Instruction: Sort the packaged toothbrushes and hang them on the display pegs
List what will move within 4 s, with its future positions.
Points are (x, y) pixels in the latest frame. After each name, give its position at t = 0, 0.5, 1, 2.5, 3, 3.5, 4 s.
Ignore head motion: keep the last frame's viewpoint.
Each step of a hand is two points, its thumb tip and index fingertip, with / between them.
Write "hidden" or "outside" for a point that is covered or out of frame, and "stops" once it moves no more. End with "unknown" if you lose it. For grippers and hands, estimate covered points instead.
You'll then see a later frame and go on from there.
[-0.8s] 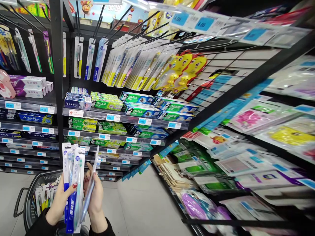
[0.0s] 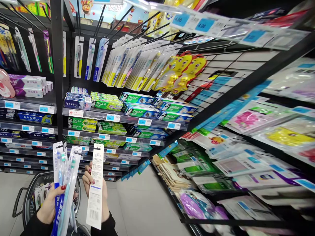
bunch of blue-and-white packaged toothbrushes: (64, 187) (72, 187) (72, 183) (77, 183) (77, 183) (75, 185) (74, 187)
left hand: (67, 185)/(67, 176) (72, 187)/(69, 178) (76, 182)/(75, 175) (76, 183)/(76, 174) (77, 187)/(79, 179) (75, 188)/(76, 176) (75, 190)/(76, 177)
right hand: (94, 169)/(93, 167) (84, 167)/(83, 171) (87, 174)/(84, 174) (95, 164)/(89, 160) (88, 170)/(86, 161) (87, 170)/(82, 162) (82, 171)/(78, 165)

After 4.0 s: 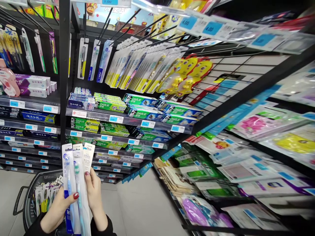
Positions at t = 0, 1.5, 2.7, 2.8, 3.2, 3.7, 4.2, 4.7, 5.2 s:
bunch of blue-and-white packaged toothbrushes: (77, 187) (71, 174) (78, 185) (77, 186) (76, 185) (75, 186) (71, 182) (73, 188) (78, 188)
right hand: (85, 171)/(81, 165) (71, 186)/(77, 174) (95, 175)/(89, 174) (92, 177)/(87, 175) (87, 178)/(82, 173) (84, 181)/(78, 186) (96, 177)/(94, 177) (110, 168)/(97, 168) (86, 171)/(80, 171)

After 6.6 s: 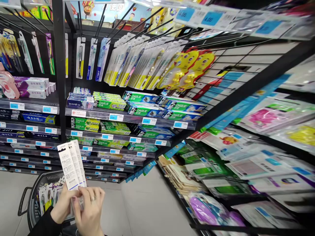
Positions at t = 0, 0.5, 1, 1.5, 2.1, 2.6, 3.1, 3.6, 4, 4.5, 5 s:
bunch of blue-and-white packaged toothbrushes: (73, 174) (79, 180) (82, 185) (74, 182) (78, 188) (78, 180) (77, 186) (79, 185) (75, 181) (80, 187) (80, 189)
left hand: (82, 188)/(80, 172) (84, 205)/(75, 168) (81, 189)/(74, 168) (79, 187)/(76, 174) (79, 192)/(78, 178) (82, 189)/(81, 182) (75, 188)/(79, 180) unknown
right hand: (77, 193)/(79, 185) (84, 180)/(80, 184) (94, 175)/(87, 172) (101, 174)/(96, 178) (89, 174)/(85, 180) (77, 184)/(84, 173) (81, 180)/(81, 186) (84, 178)/(80, 180) (70, 190)/(78, 171) (95, 168)/(88, 170) (94, 171)/(89, 168)

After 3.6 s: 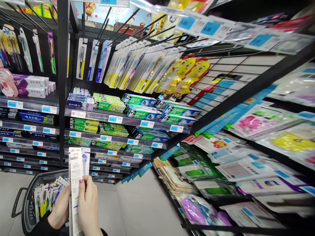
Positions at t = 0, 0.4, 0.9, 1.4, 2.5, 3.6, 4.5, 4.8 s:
bunch of blue-and-white packaged toothbrushes: (77, 187) (73, 183) (78, 189) (78, 191) (71, 185) (75, 190) (80, 188) (77, 189)
right hand: (83, 180)/(79, 182) (69, 192)/(77, 172) (94, 170)/(87, 171) (93, 173)/(88, 169) (109, 175)/(108, 176) (79, 183)/(81, 175) (86, 181)/(90, 177) (81, 185)/(87, 174)

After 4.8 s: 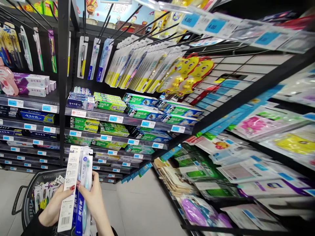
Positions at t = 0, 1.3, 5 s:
bunch of blue-and-white packaged toothbrushes: (76, 188) (72, 169) (100, 63)
left hand: (74, 187)/(77, 177) (75, 179)/(77, 173) unknown
right hand: (80, 184)/(86, 173) (71, 181)/(78, 172) (107, 51)/(106, 52)

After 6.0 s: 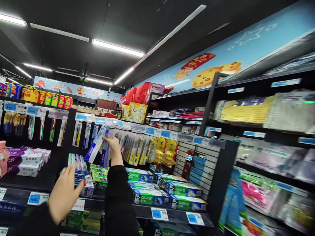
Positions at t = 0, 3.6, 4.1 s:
bunch of blue-and-white packaged toothbrushes: (97, 144) (94, 138) (93, 148)
right hand: (104, 134)/(104, 136) (91, 139)/(90, 140) (89, 147)/(91, 147)

